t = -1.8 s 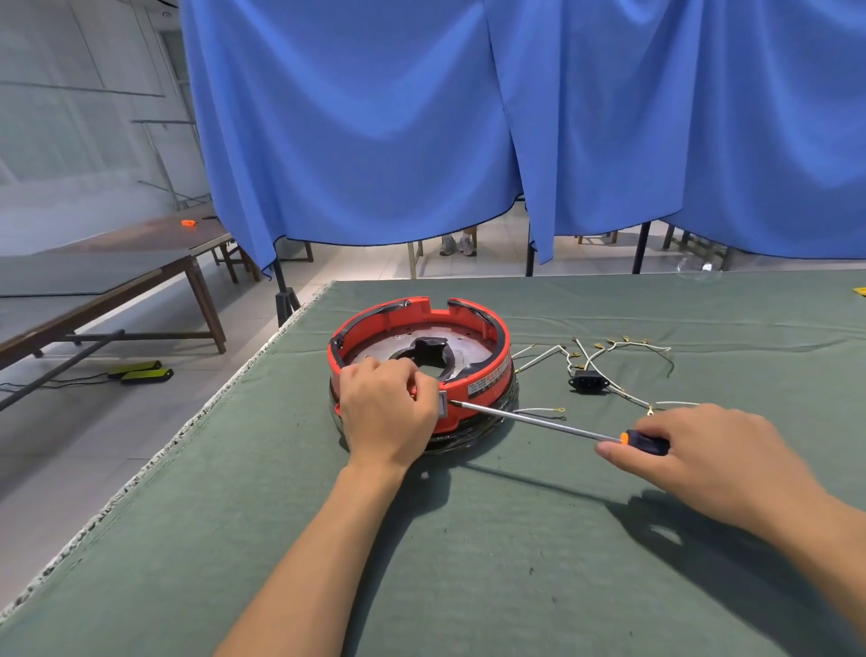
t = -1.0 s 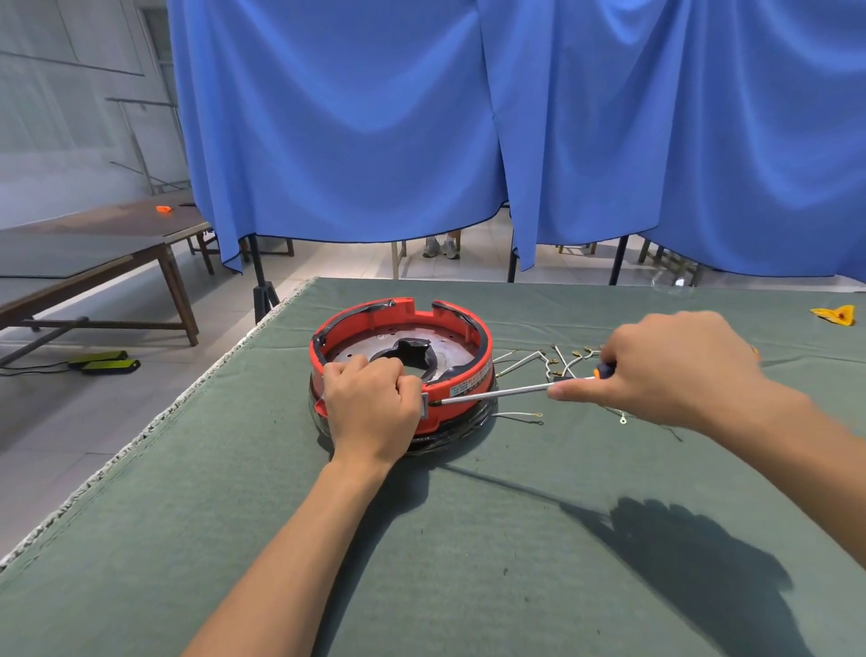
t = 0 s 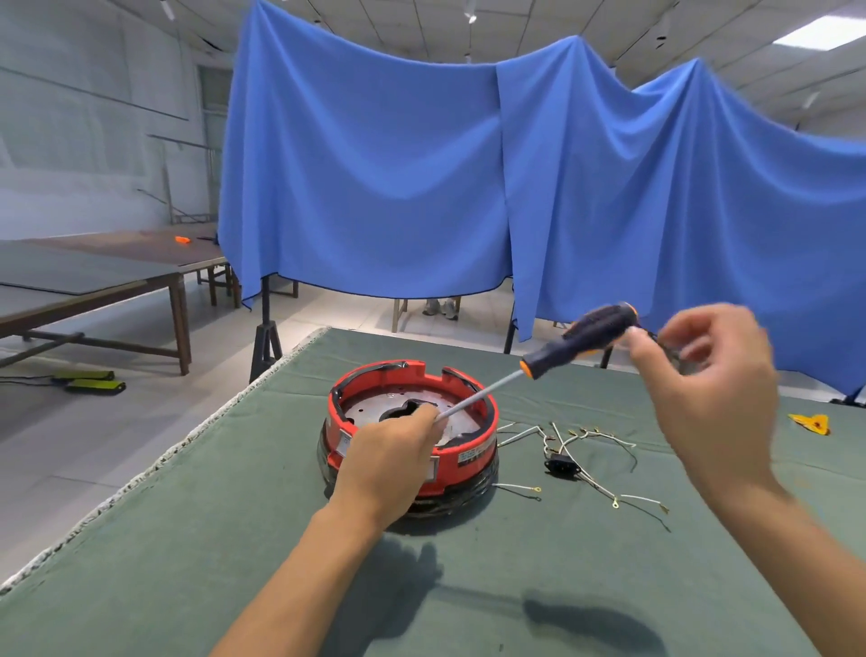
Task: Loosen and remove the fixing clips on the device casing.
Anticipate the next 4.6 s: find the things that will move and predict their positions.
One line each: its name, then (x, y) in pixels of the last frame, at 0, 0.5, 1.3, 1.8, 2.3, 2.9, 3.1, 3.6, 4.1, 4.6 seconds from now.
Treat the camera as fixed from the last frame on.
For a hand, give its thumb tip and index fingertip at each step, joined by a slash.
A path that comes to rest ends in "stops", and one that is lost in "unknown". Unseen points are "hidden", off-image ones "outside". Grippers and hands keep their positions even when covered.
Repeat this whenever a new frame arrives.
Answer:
black and orange screwdriver: (525, 368) (528, 384) (534, 374) (496, 366) (450, 316) (558, 380) (587, 415) (596, 450) (582, 458) (544, 409)
left hand: (436, 420)/(425, 437) (442, 422)/(430, 447) (394, 429)/(397, 451) stops
right hand: (625, 330)/(654, 340) (518, 342)/(522, 365) (539, 325)/(528, 357) (488, 318)/(489, 344) (433, 261)/(438, 293) (575, 330)/(569, 354) (611, 374)/(600, 400) (624, 419)/(614, 440) (605, 433)/(596, 448) (547, 378)/(550, 390)

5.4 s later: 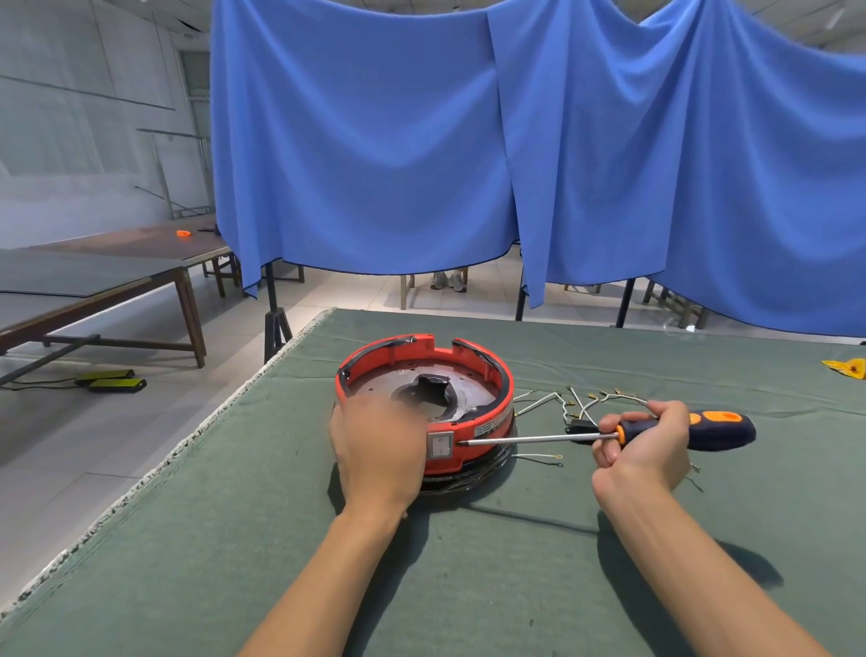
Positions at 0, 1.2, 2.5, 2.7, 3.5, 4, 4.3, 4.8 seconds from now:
black and orange screwdriver: (614, 435) (604, 369) (463, 294) (467, 296) (508, 306) (478, 297) (451, 300) (508, 295)
right hand: (642, 404)/(631, 423) (630, 310)/(623, 347) (440, 231)/(453, 252) (446, 239)/(454, 256) (506, 245)/(503, 278) (464, 230)/(475, 257) (432, 242)/(440, 261) (499, 244)/(503, 259)

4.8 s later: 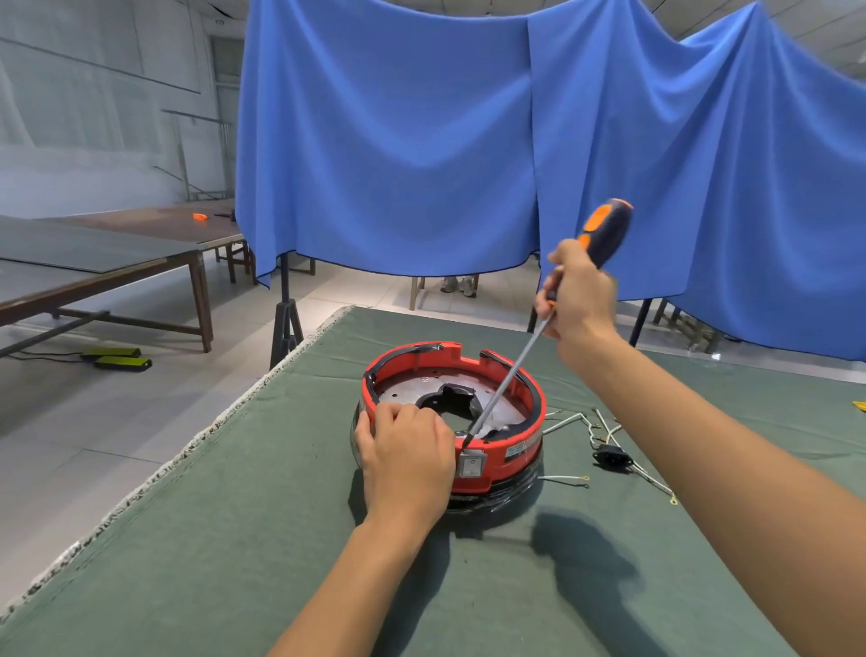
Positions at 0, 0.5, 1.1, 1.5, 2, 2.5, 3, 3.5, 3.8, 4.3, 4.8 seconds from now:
black and orange screwdriver: (553, 312) (667, 434) (652, 469) (649, 470) (627, 439) (638, 446) (651, 478) (638, 455) (617, 439) (648, 467) (655, 486)
right hand: (548, 257)/(552, 274) (698, 393)/(690, 419) (686, 439)/(668, 454) (682, 441)/(664, 456) (651, 407)/(646, 427) (667, 411)/(655, 431) (691, 449)/(665, 465) (667, 421)/(654, 444) (641, 407)/(636, 426) (680, 429)/(656, 452) (698, 458)/(665, 473)

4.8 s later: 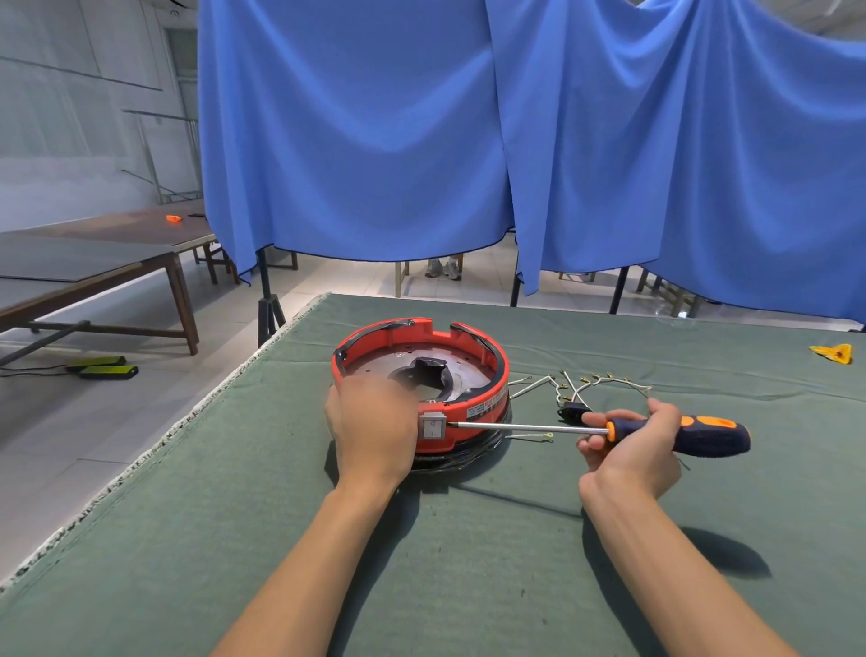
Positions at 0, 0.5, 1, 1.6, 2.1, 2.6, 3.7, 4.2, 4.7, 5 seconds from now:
black and orange screwdriver: (605, 431) (595, 413) (566, 363) (603, 418) (580, 406) (562, 388) (582, 400) (552, 361) (564, 388) (552, 399)
right hand: (642, 402)/(612, 418) (618, 386)/(600, 404) (586, 321)/(580, 340) (639, 383)/(610, 400) (605, 374)/(593, 395) (582, 353)/(574, 372) (613, 356)/(591, 383) (561, 291)/(551, 336) (589, 337)/(582, 364) (578, 355)/(574, 377)

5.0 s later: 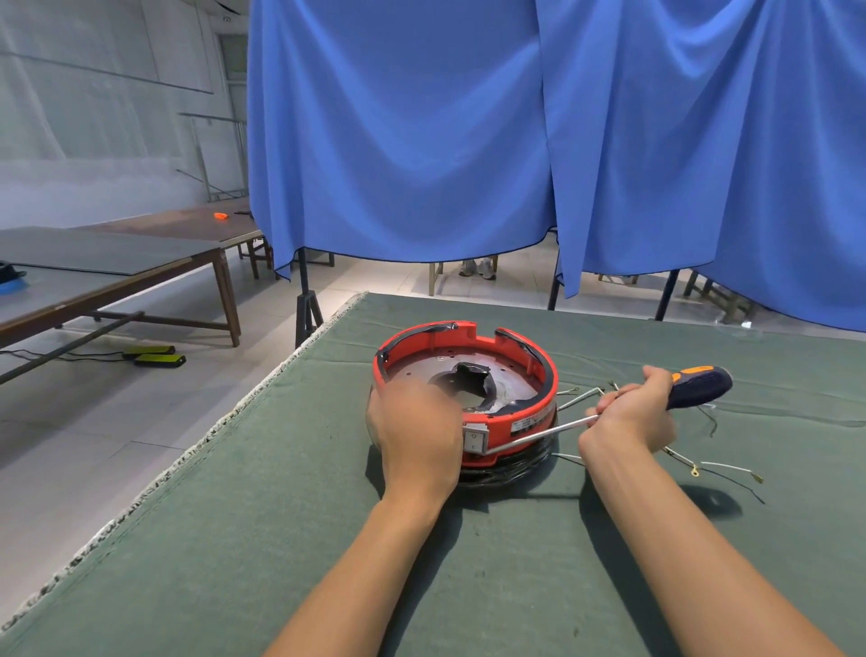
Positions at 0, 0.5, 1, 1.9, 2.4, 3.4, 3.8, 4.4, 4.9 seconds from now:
black and orange screwdriver: (605, 415) (617, 407) (617, 413) (615, 448) (606, 444) (620, 449) (626, 436) (642, 420) (686, 443)
small grey square clip: (475, 439) (475, 439) (475, 439) (475, 439) (475, 439) (481, 427) (485, 421) (482, 426) (505, 422)
left hand: (435, 388)/(444, 417) (434, 389)/(445, 420) (433, 389)/(444, 421) (429, 384)/(437, 412) (432, 382)/(439, 415) (483, 448)/(482, 410) (485, 436)/(481, 396) (483, 443)/(482, 409) (507, 434)/(494, 403)
right hand: (636, 368)/(632, 393) (649, 353)/(640, 385) (653, 363)/(646, 392) (644, 415)/(630, 436) (631, 412)/(620, 431) (651, 419)/(637, 438) (660, 394)/(643, 420) (672, 374)/(661, 399) (705, 394)/(707, 424)

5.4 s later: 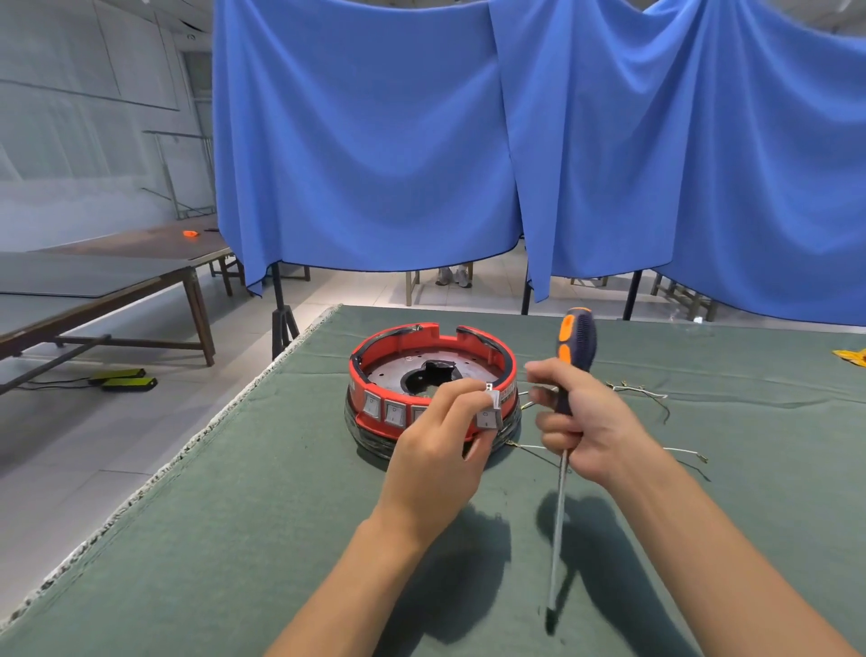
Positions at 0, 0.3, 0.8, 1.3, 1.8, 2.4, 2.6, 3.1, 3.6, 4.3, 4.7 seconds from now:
black and orange screwdriver: (566, 440) (550, 463) (655, 457) (671, 466) (622, 410) (585, 384) (583, 350) (564, 337) (561, 335) (497, 317) (476, 283)
small grey square clip: (489, 410) (487, 412) (621, 408) (621, 424) stops
left hand: (487, 426)/(492, 396) (487, 419)/(484, 390) (433, 429)/(425, 397) (447, 434)/(441, 408) (429, 440)/(432, 397) (453, 431)/(439, 393) (452, 434)/(438, 400) (464, 436)/(448, 408) (462, 430)/(447, 408) (462, 436)/(447, 409) (462, 430)/(448, 401)
right hand: (521, 367)/(532, 379) (476, 387)/(497, 408) (602, 386)/(626, 406) (638, 412)/(646, 419) (610, 365)/(610, 382) (576, 359)/(589, 379) (580, 315)/(581, 344) (570, 294)/(569, 328) (567, 293)/(571, 327) (494, 277)/(534, 300) (466, 238)/(486, 256)

